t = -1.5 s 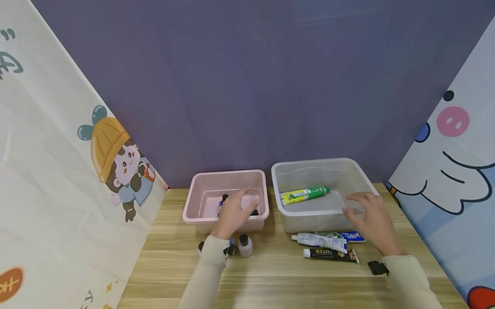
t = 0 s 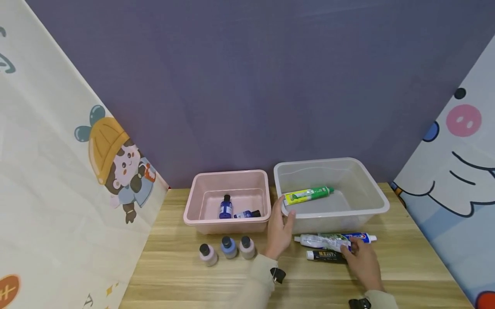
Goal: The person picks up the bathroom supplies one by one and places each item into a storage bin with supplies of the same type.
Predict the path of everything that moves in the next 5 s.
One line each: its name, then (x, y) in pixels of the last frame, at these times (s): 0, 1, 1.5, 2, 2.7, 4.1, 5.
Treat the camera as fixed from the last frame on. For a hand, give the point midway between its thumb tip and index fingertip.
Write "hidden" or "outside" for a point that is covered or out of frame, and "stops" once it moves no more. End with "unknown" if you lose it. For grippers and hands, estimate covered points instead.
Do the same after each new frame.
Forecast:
white toothpaste tube: (323, 242) (323, 242) (323, 242) (321, 243) (319, 244) (332, 232) (341, 222)
right hand: (350, 245) (340, 243) (338, 247) (325, 245) (322, 245) (342, 234) (356, 226)

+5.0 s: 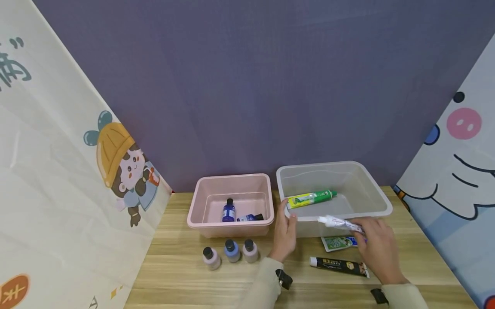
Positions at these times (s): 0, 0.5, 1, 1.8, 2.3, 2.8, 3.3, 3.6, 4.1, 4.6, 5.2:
white toothpaste tube: (344, 225) (348, 214) (348, 200) (346, 188) (341, 186) (338, 184) (334, 184) (332, 182) (329, 183) (327, 188) (322, 189)
right hand: (359, 229) (363, 215) (362, 203) (359, 190) (352, 186) (348, 185) (343, 185) (341, 183) (338, 183) (336, 188) (330, 190)

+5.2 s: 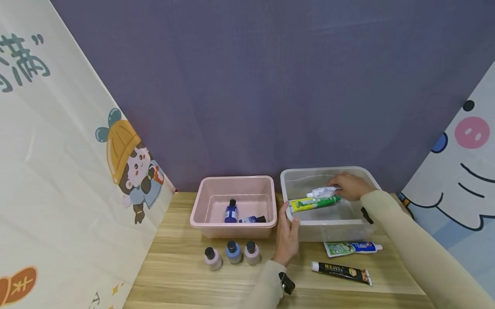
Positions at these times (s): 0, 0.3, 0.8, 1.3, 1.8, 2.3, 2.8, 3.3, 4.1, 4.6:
white toothpaste tube: (326, 191) (324, 191) (322, 192) (323, 196) (326, 205) (326, 206) (332, 208) stops
right hand: (335, 192) (332, 192) (330, 193) (330, 196) (334, 201) (334, 202) (332, 196) (328, 190) (335, 192) (348, 208)

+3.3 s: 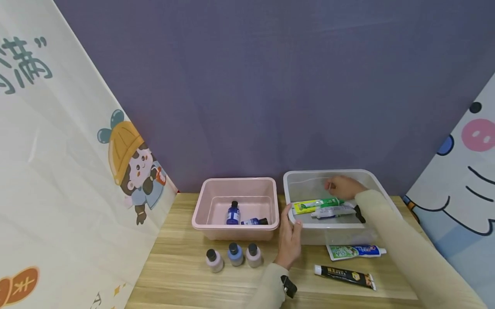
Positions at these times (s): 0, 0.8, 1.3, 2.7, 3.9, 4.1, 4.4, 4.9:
right hand: (331, 192) (337, 195) (351, 211) (341, 274) (339, 278) stops

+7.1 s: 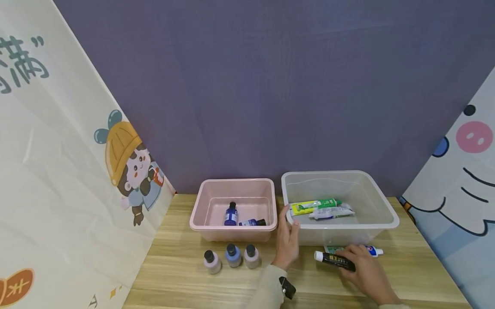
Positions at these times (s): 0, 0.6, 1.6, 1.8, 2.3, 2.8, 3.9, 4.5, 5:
black toothpaste tube: (345, 264) (348, 254) (351, 237) (353, 234) (354, 225) (357, 215) (352, 204) (350, 199) (345, 198)
right hand: (342, 265) (345, 255) (344, 236) (346, 233) (348, 225) (352, 215) (347, 206) (348, 203) (343, 201)

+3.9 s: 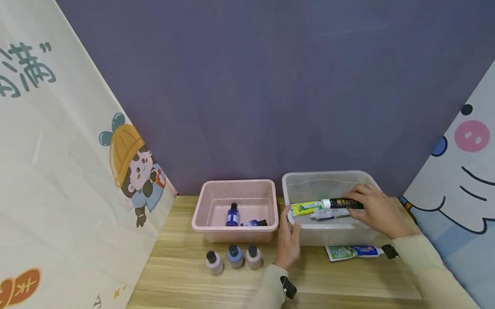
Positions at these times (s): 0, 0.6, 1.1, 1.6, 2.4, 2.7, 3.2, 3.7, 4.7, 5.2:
black toothpaste tube: (352, 203) (350, 199) (345, 198) (341, 197) (333, 191) (331, 185) (336, 188) (337, 186) (329, 197) (329, 197)
right hand: (347, 206) (349, 203) (344, 201) (341, 200) (334, 195) (333, 189) (338, 187) (338, 184) (330, 180) (334, 183)

